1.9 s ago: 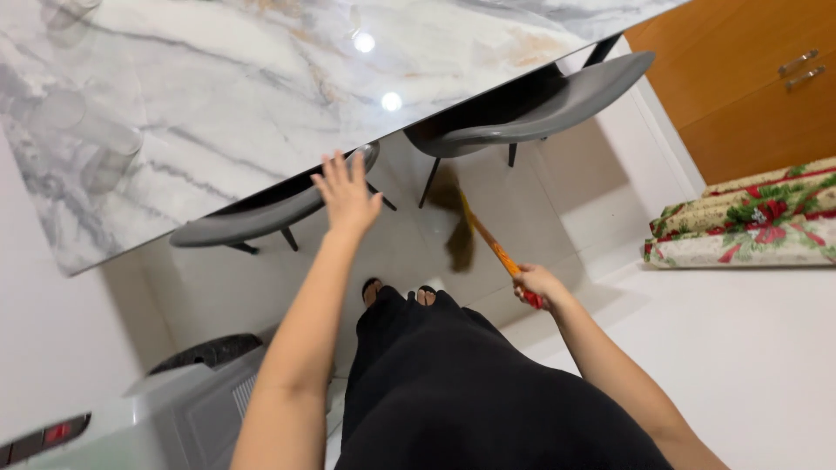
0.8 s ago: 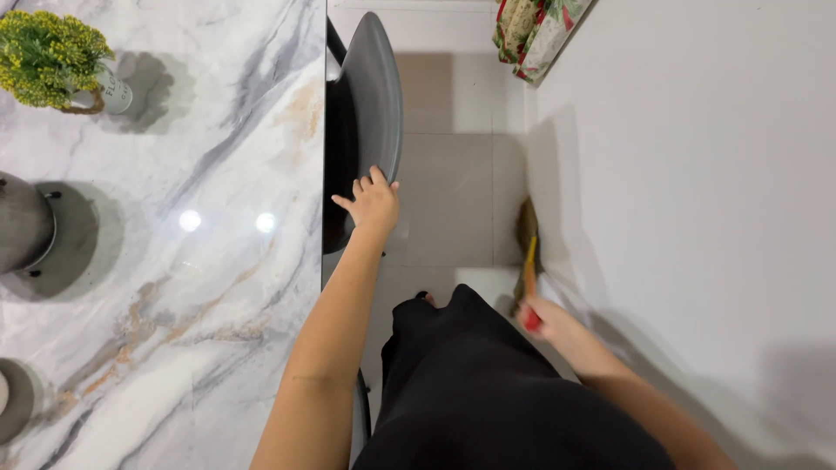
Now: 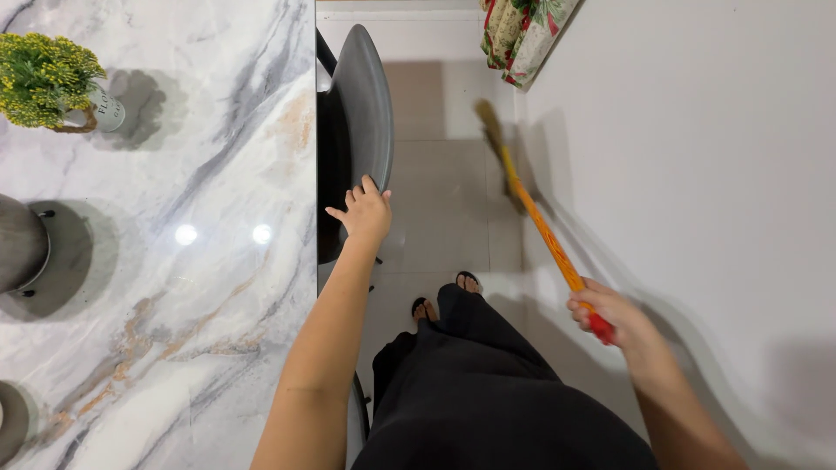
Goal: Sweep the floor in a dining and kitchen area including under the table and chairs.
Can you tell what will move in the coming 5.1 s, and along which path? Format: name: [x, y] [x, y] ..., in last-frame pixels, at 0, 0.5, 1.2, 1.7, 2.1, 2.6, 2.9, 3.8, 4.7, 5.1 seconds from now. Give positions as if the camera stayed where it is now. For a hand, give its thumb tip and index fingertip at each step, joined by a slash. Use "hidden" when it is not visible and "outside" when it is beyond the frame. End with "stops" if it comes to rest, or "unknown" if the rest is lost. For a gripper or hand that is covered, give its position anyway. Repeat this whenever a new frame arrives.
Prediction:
grass broom with orange handle: [526, 202] [409, 189] [526, 174] [424, 122] [532, 96] [450, 51] outside outside outside outside
left hand: [388, 195]/[364, 179] [385, 198]/[361, 184] [392, 153]/[352, 129] [393, 113]/[351, 91] [393, 81]/[347, 57] [410, 34]/[372, 17] [411, 16]/[376, 2] outside outside/[337, 21] [370, 113]/[374, 118]
right hand: [575, 296]/[568, 284] [468, 212]/[451, 216] [526, 199]/[533, 205] [515, 158]/[520, 164] [539, 143]/[540, 146] [544, 68]/[543, 74] [565, 30]/[567, 32] outside outside outside

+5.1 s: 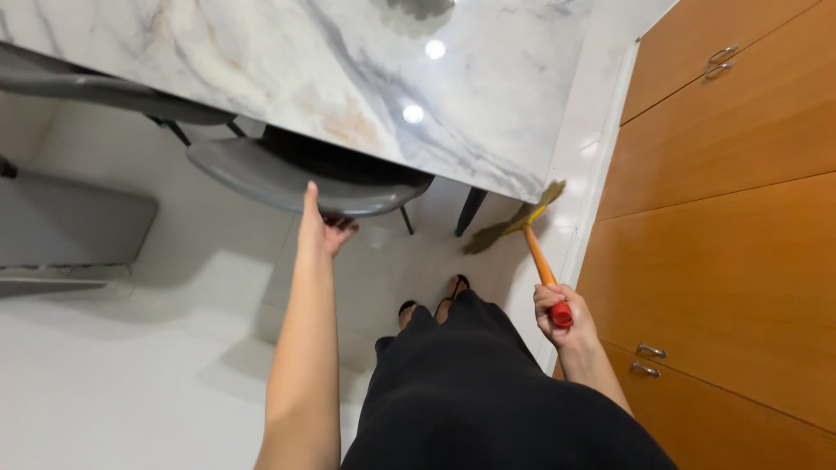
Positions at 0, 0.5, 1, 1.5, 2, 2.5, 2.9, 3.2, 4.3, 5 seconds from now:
grass broom with orange handle: [533, 242] [487, 282] [497, 283] [513, 281] [525, 287] [427, 290] [325, 271] [430, 195] [379, 160] [318, 158]
left hand: [310, 184]/[336, 197] [303, 265]/[305, 260] [364, 416]/[360, 406] [408, 449]/[393, 443] [276, 336]/[280, 323] [233, 297]/[259, 276] [262, 276]/[247, 261] [273, 271]/[236, 253] [284, 240]/[265, 231] [287, 236]/[271, 227]
right hand: [550, 286]/[541, 284] [513, 318]/[506, 319] [545, 301]/[535, 305] [560, 294]/[563, 296] [594, 310]/[599, 312] [478, 277]/[464, 295] [383, 276]/[378, 283] [439, 193]/[439, 200] [422, 179]/[421, 181] [396, 212]/[381, 211]

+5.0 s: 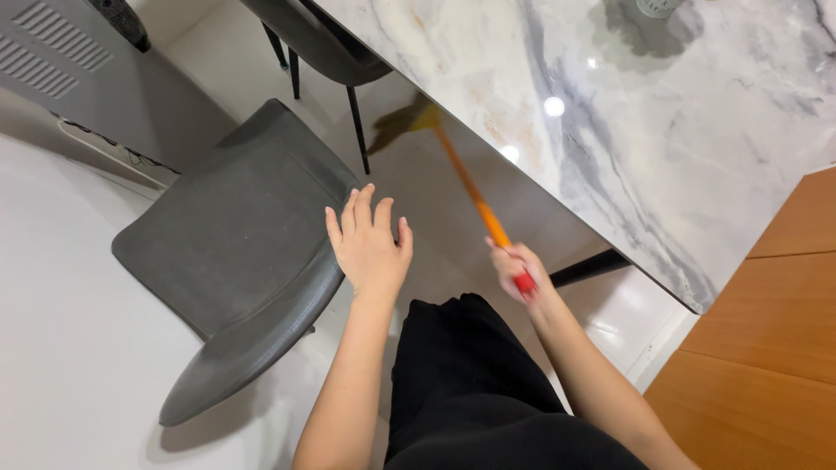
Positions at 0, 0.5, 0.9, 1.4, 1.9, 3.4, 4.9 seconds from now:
grass broom with orange handle: [449, 151] [529, 201] [519, 220] [587, 341] [634, 414] [657, 467] outside
left hand: [401, 223]/[388, 204] [407, 224]/[391, 200] [403, 237]/[392, 212] [439, 272]/[430, 241] [612, 343]/[612, 313] [704, 330]/[711, 315] [755, 255]/[748, 237]
right hand: [509, 248]/[490, 239] [504, 206]/[505, 209] [564, 342]/[551, 328] [590, 443]/[586, 438] [700, 468]/outside [654, 432]/[650, 442] outside

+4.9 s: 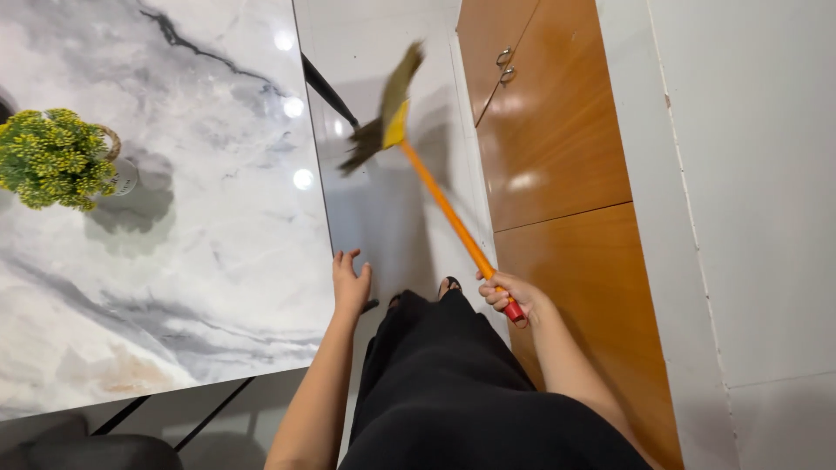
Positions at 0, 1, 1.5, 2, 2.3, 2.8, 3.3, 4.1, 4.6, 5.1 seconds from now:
grass broom with orange handle: [419, 167] [338, 164] [395, 141] [370, 157] [425, 126] [415, 129] [437, 66] [423, 18] outside [430, 17]
left hand: [366, 264]/[357, 250] [365, 239]/[364, 236] [352, 211]/[350, 206] [373, 186]/[370, 181] [367, 180]/[364, 175] [379, 175]/[378, 172] [363, 156]/[364, 156] [386, 32]/[389, 36] outside outside
right hand: [488, 284]/[480, 277] [354, 200]/[351, 196] [426, 155]/[434, 157] [450, 223]/[443, 225] [463, 181]/[467, 185] [506, 221]/[495, 221] [462, 115]/[467, 118] [450, 71]/[454, 76] [432, 17]/[434, 20] [448, 30]/[445, 42]

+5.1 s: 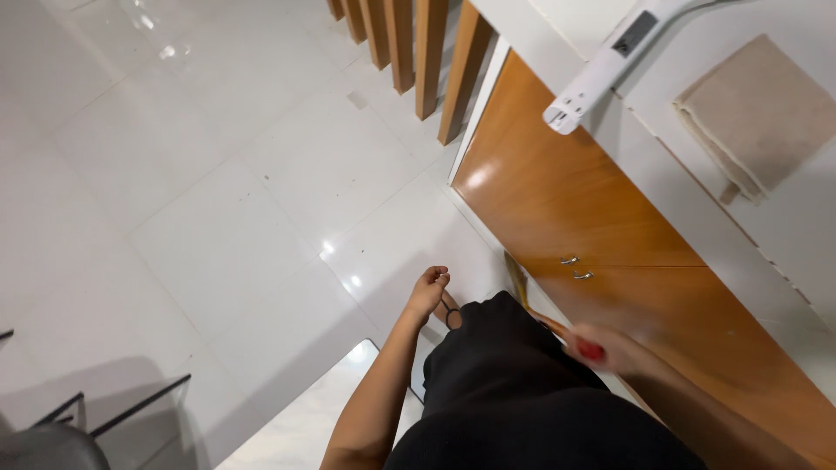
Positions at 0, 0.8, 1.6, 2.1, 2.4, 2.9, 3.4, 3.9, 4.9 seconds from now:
grass broom with orange handle: [538, 316] [323, 155] [105, 297] outside outside outside outside outside outside
left hand: [447, 275]/[447, 269] [358, 284]/[357, 277] [228, 285]/[233, 282] [81, 344]/[94, 341] [26, 358]/[38, 355] [45, 314]/[65, 311] outside outside outside
right hand: [572, 330]/[582, 349] [360, 210]/[364, 208] [149, 226]/[154, 224] outside outside outside outside outside outside

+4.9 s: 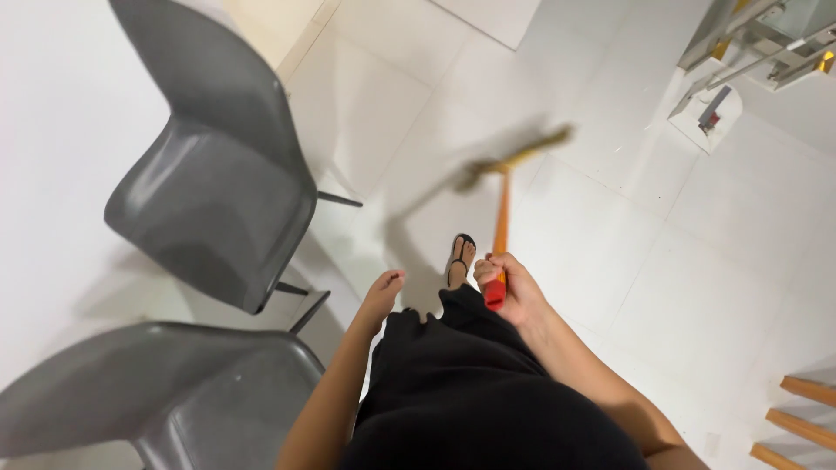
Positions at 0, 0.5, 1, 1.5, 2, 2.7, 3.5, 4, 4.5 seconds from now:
grass broom with orange handle: [504, 192] [462, 146] [684, 235] [603, 44] [635, 99] [778, 29] outside outside outside
white paneled door with lever handle: [494, 16] [494, 16] [494, 16] [494, 16] [494, 16] [494, 16] outside outside outside
left hand: [399, 277]/[404, 272] [433, 186]/[433, 185] [479, 142]/[479, 147] [510, 55]/[508, 65] [588, 32]/[581, 44] outside outside outside outside
right hand: [492, 255]/[494, 257] [515, 170]/[496, 182] [637, 228]/[639, 232] [579, 149]/[574, 146] [653, 147]/[638, 151] [755, 58]/[752, 61] outside outside outside

